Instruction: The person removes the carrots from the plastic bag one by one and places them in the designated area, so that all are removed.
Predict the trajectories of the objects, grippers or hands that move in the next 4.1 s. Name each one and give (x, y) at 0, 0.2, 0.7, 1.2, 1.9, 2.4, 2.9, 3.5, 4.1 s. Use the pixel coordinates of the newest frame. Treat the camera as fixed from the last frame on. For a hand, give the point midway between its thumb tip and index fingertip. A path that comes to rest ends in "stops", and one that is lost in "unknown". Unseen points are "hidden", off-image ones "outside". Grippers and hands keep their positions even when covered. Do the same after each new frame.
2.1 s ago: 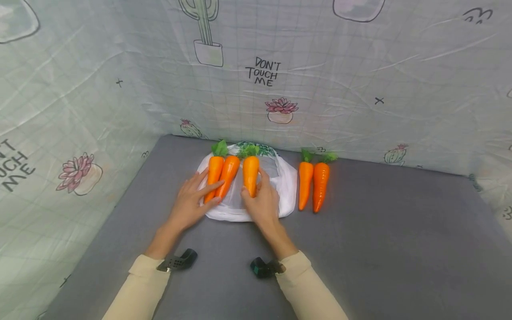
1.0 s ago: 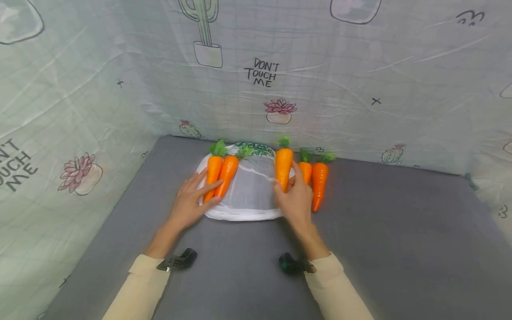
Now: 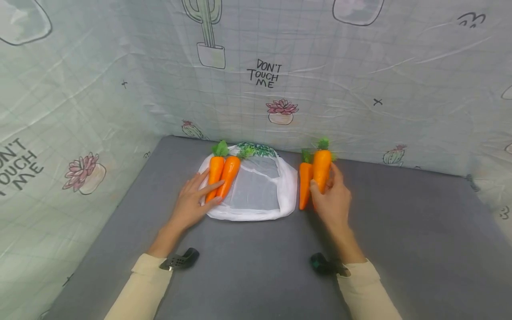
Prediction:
light orange carrot: (322, 169) (328, 170) (342, 170) (348, 176) (341, 182) (337, 183) stops
right hand: (322, 172) (329, 173) (343, 173) (348, 179) (342, 184) (338, 185) (337, 184) (340, 183) (341, 176)

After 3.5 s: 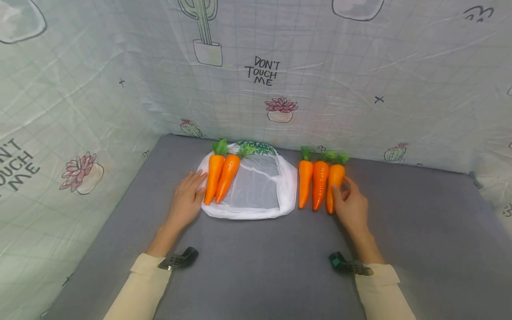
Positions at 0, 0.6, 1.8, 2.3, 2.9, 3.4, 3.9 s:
right hand: (340, 182) (341, 176) (272, 166) (252, 169) (233, 171) (226, 174) (225, 175)

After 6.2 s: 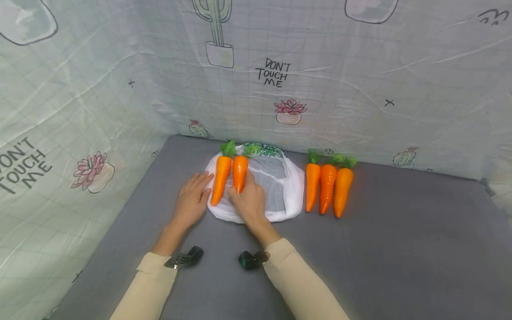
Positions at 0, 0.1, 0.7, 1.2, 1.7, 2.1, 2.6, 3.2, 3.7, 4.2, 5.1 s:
glossy dark orange carrot: (239, 174) (239, 174) (241, 169) (252, 167) (263, 165) (277, 165) (295, 167) (316, 169) (337, 171) (353, 175) (369, 180)
right hand: (236, 181) (236, 180) (240, 175) (252, 172) (263, 171) (277, 170) (294, 172) (317, 176) (338, 176) (354, 180) (369, 185)

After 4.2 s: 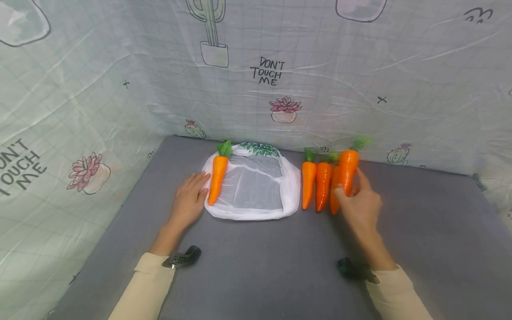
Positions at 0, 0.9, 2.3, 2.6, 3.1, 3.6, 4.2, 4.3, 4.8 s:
glossy dark orange carrot: (348, 172) (364, 176) (357, 185) stops
right hand: (349, 177) (364, 182) (357, 191) (357, 191) (356, 190) (355, 189) (356, 188) (357, 187) (351, 179)

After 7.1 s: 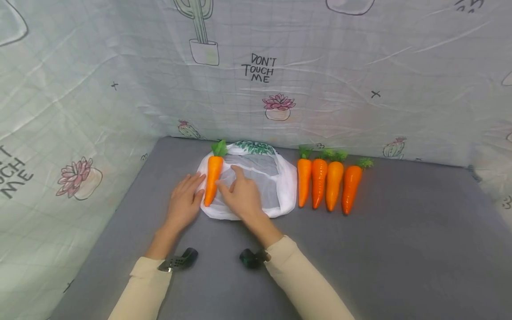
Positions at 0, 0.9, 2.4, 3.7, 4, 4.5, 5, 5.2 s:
slender orange carrot: (213, 177) (213, 177) (213, 177) (215, 176) (215, 175) (219, 171) (233, 167) (243, 165)
right hand: (224, 174) (220, 177) (214, 177) (214, 177) (214, 175) (219, 172) (235, 169) (244, 167)

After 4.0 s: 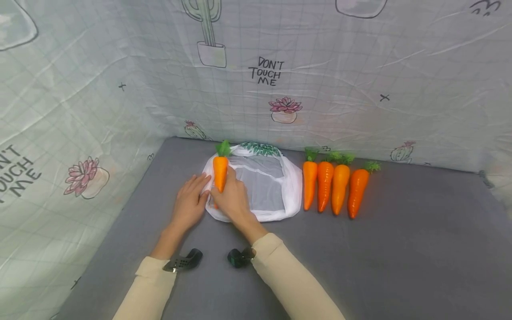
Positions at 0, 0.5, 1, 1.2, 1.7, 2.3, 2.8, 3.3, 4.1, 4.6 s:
slender orange carrot: (220, 176) (224, 172) (238, 169) (248, 167) (275, 164) (314, 163) (345, 171) (371, 178) (380, 193) (379, 193)
right hand: (220, 176) (225, 174) (240, 170) (250, 169) (278, 166) (317, 165) (347, 172) (374, 181) (384, 195) (383, 195)

